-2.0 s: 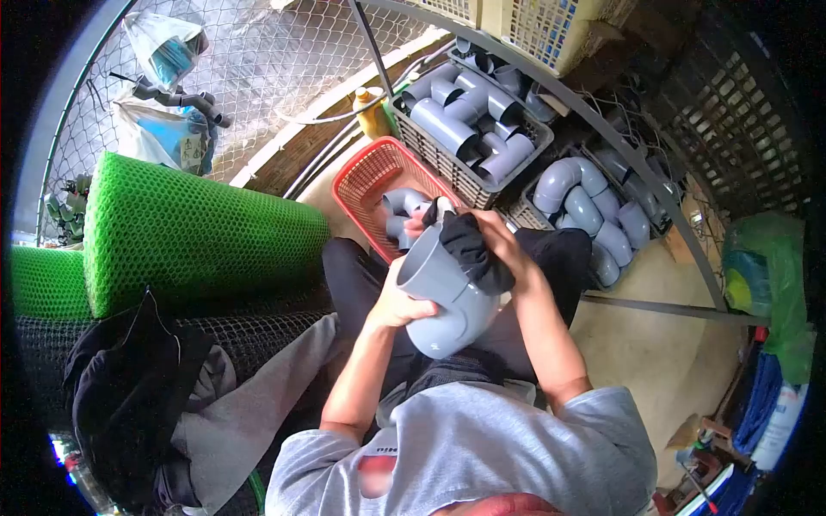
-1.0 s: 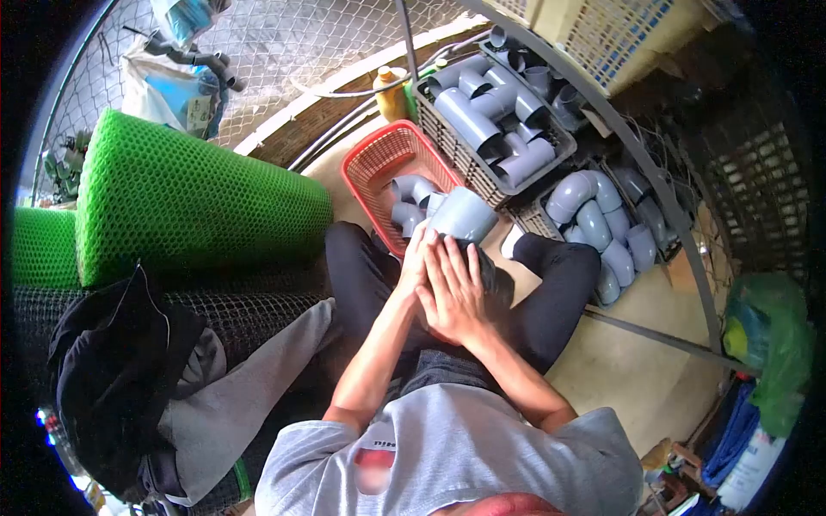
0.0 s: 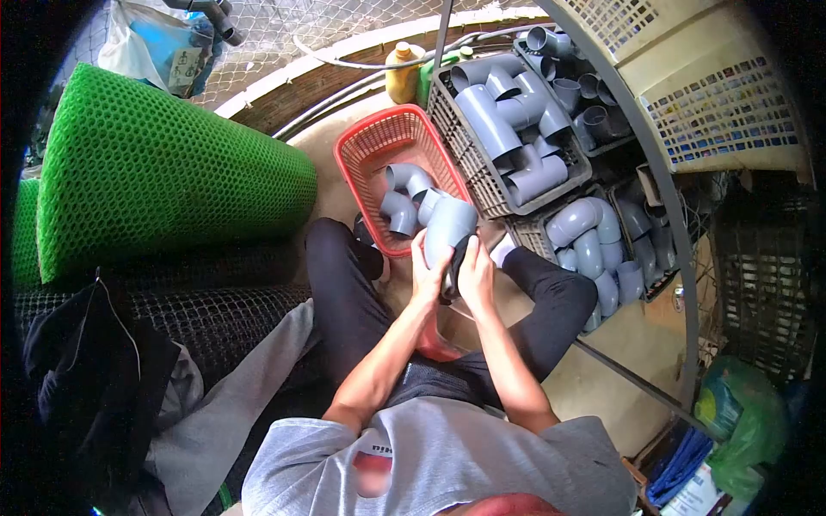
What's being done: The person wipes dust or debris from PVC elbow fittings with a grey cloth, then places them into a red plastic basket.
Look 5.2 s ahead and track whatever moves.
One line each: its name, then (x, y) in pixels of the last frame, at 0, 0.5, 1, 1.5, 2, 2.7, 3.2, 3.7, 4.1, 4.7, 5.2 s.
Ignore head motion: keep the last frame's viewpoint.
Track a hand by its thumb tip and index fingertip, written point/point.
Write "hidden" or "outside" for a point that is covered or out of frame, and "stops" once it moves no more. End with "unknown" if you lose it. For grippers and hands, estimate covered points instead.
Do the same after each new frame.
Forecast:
dark grey cloth: (453, 271) (446, 284) (447, 208) (376, 167) (383, 168) (419, 215) (467, 281) (473, 319) (497, 315) (545, 306) (524, 286)
grey PVC elbow: (448, 228) (415, 226) (393, 177) stops
grey PVC elbow: hidden hidden (580, 78) (599, 84) (604, 91) (423, 190) (522, 328) (558, 328) (559, 359) (573, 361) (586, 344)
left hand: (450, 249)/(428, 231) (397, 202)/(400, 216) (442, 214)/(444, 208) (375, 175)/(373, 167) (380, 176)/(379, 170) (410, 209)/(424, 205) (468, 309)/(474, 288) (483, 303)/(473, 286) (482, 288)/(487, 277) (528, 365)/(548, 338) (516, 324)/(522, 295)
right hand: (472, 239)/(477, 225) (464, 255)/(466, 270) (514, 171)/(512, 168) (604, 96)/(617, 95) (619, 108)/(629, 109) (462, 251)/(463, 208) (502, 276)/(485, 258) (552, 284)/(560, 255) (563, 320)/(559, 258) (540, 310)/(519, 275) (559, 288)/(548, 252)

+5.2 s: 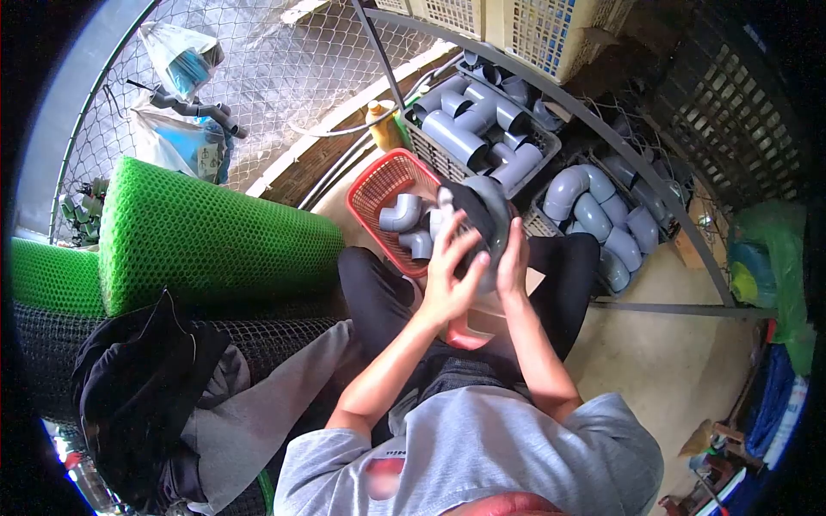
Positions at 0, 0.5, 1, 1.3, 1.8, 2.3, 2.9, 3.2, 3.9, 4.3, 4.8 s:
dark grey cloth: (472, 222) (438, 210) (461, 191) (492, 238) (419, 216) (429, 288) hidden hidden (376, 237) (399, 275) (438, 308)
grey PVC elbow: (490, 213) (478, 243) (493, 236) (508, 201) (489, 242) (469, 248) (468, 232) (461, 240) (484, 258) (462, 256) (490, 240)
left hand: (481, 256)/(475, 230) (433, 230)/(449, 223) (475, 247)/(468, 196) (500, 284)/(501, 250) (415, 230)/(426, 210) (442, 263)/(459, 244) (463, 289)/(469, 265) (474, 310)/(464, 259) (386, 265)/(391, 246) (411, 273)/(444, 244) (431, 263)/(462, 245)
right hand: (515, 220)/(502, 200) (492, 234)/(464, 232) (528, 233)/(488, 217) (531, 216)/(521, 193) (509, 236)/(482, 226) (470, 276)/(478, 228) (472, 250)/(468, 227) (459, 265)/(464, 212) (494, 277)/(478, 223) (485, 278)/(449, 221) (476, 268)/(483, 220)

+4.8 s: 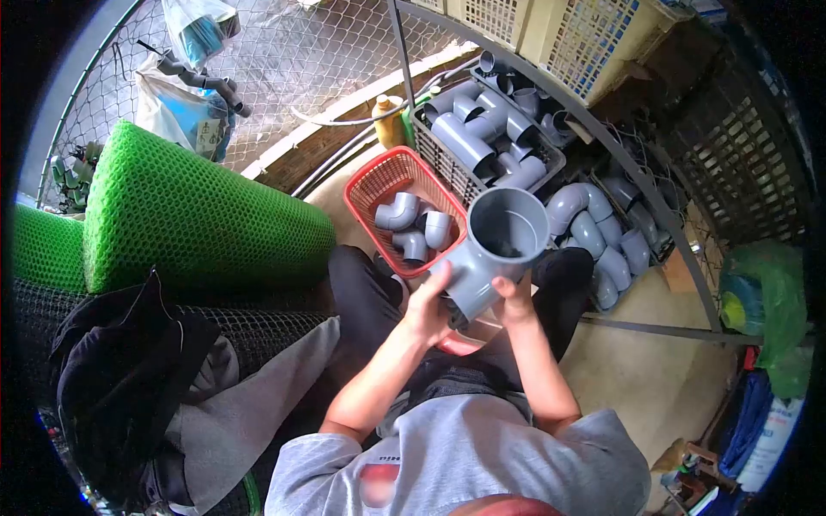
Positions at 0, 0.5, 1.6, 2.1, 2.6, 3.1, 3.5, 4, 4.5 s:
dark grey cloth: (452, 313) (465, 243) (382, 267) (384, 193) (386, 196) (397, 202) (398, 202) (402, 193) hidden
grey PVC elbow: (496, 249) (536, 238) (418, 241) stops
grey PVC elbow: hidden (560, 120) (560, 120) (560, 120) (574, 118) (574, 117) (569, 114) (536, 140) (453, 250)
left hand: (452, 268)/(479, 253) (519, 310)/(529, 279) (381, 257)/(382, 252) (393, 191)/(393, 191) (390, 201)/(389, 201) (401, 208)/(401, 208) (402, 207)/(400, 208) (406, 192)/(411, 188) (422, 238)/(454, 237)
right hand: (494, 277)/(499, 230) (530, 252)/(558, 220) (428, 237)/(433, 242) (550, 137)/(552, 139) (561, 117)/(573, 124) (556, 113)/(568, 120) (558, 112)/(564, 120) (554, 153)/(552, 156) (508, 271)/(506, 260)

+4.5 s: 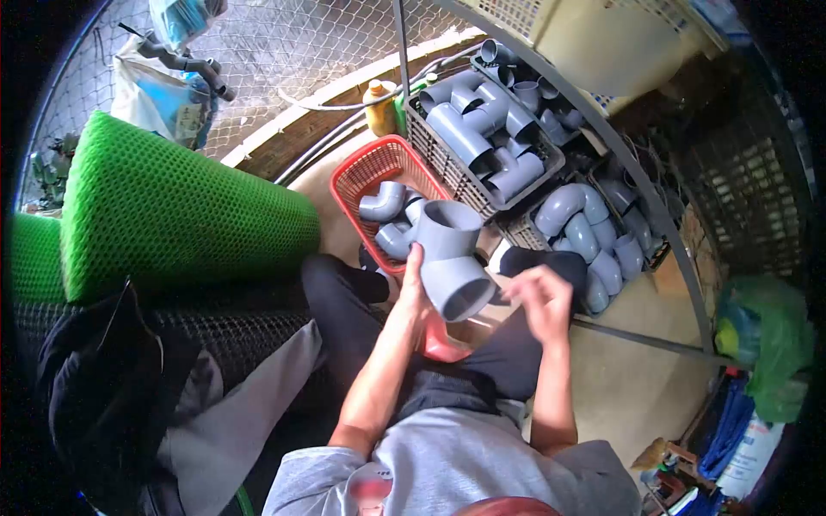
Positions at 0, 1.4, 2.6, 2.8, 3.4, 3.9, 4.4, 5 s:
dark grey cloth: hidden (412, 216) (493, 280) (479, 232) (487, 234) (425, 300) (416, 264) (421, 265)
grey PVC elbow: (449, 258) (497, 249) (487, 250) (484, 311) (484, 306) (483, 321) (466, 262) (472, 271)
left hand: (417, 244)/(449, 241) (438, 259)/(437, 221) (512, 329)/(522, 314) (485, 268)/(488, 251) (489, 261)/(496, 245) (438, 290)/(452, 293) (431, 256)/(441, 255) (443, 278)/(436, 266)
right hand: (509, 287)/(506, 274) (536, 244)/(495, 226) (518, 281)/(497, 272) (513, 281)/(483, 260) (513, 297)/(515, 251) (509, 328)/(486, 269) (481, 297)/(500, 230) (509, 243)/(478, 258)

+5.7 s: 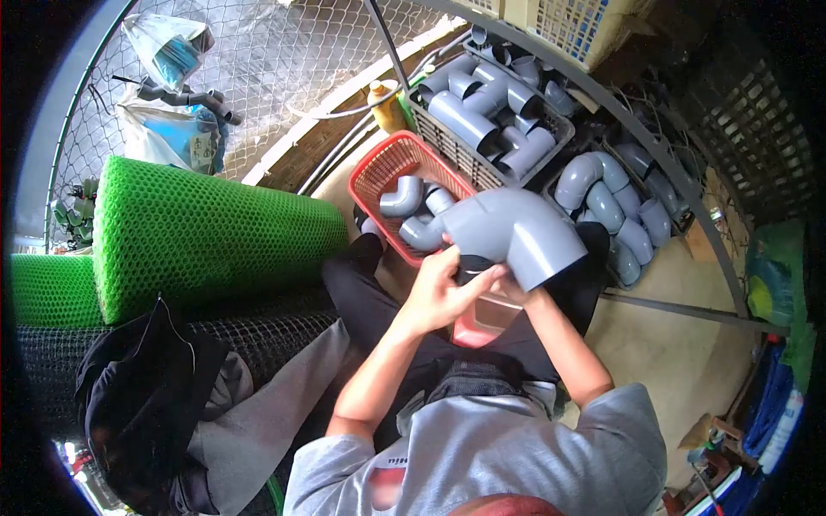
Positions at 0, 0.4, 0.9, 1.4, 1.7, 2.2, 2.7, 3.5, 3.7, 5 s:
dark grey cloth: (472, 267) (477, 297) (476, 271) (488, 263) (448, 312) (457, 281) (444, 282) (473, 226) (492, 251) (467, 235)
grey PVC elbow: (514, 232) (503, 222) (506, 210) (509, 233) (485, 256) (490, 228) (506, 239) (516, 227) (521, 218) (505, 235)
left hand: (493, 272)/(487, 258) (478, 244)/(490, 244) (459, 282)/(486, 258) (499, 289)/(494, 255) (460, 278)/(478, 243) (482, 292)/(491, 248) (498, 287)/(501, 257) (498, 267)/(485, 217) (493, 302)/(497, 247) (474, 270)/(477, 238)
right hand: (476, 281)/(492, 225) (517, 262)/(523, 190) (527, 209)/(520, 199) (508, 279)/(522, 207) (502, 285)/(509, 223) (507, 252)/(515, 207) (500, 260)/(505, 231) (500, 264)/(507, 228) (524, 247)/(497, 225) (475, 279)/(474, 242)

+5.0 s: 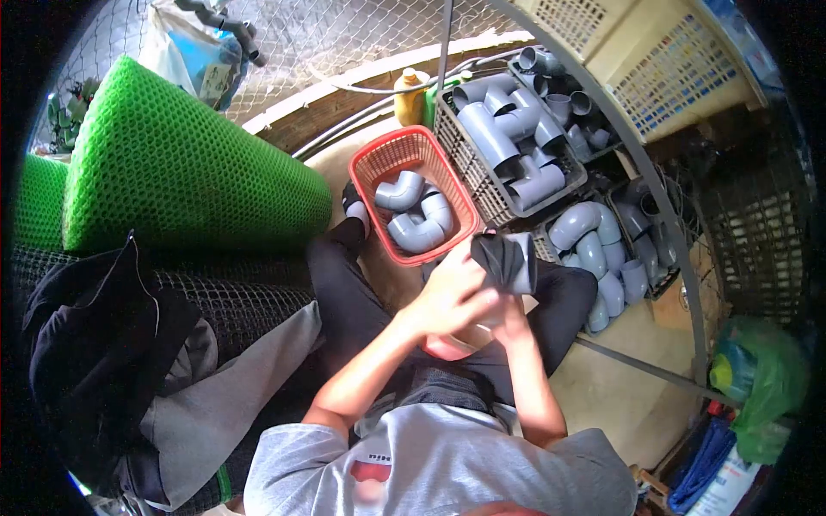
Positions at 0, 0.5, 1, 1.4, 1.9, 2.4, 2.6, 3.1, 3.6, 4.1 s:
dark grey cloth: (496, 258) (416, 259) (418, 235) (400, 157) (403, 169) (420, 175) (467, 200) (420, 247) (507, 257) (470, 230)
grey PVC elbow: (516, 263) (462, 219) (411, 161) stops
grey PVC elbow: (559, 107) (559, 107) (559, 107) (559, 107) (562, 104) (593, 135) (541, 184) (477, 272) (488, 290) (516, 253)
left hand: (495, 294)/(502, 263) (413, 243)/(419, 245) (417, 233)/(422, 238) (406, 159)/(402, 170) (406, 172)/(396, 178) (425, 172)/(424, 179) (461, 183)/(469, 187) (451, 271)/(449, 250) (500, 280)/(499, 258) (501, 235)/(501, 197)
right hand: (482, 299)/(485, 262) (445, 211)/(467, 200) (437, 175)/(445, 168) (558, 124)/(560, 120) (560, 118)/(566, 107) (597, 160)/(601, 166) (548, 224)/(551, 225) (526, 271)/(480, 262) (510, 280)/(504, 245) (528, 291)/(566, 250)

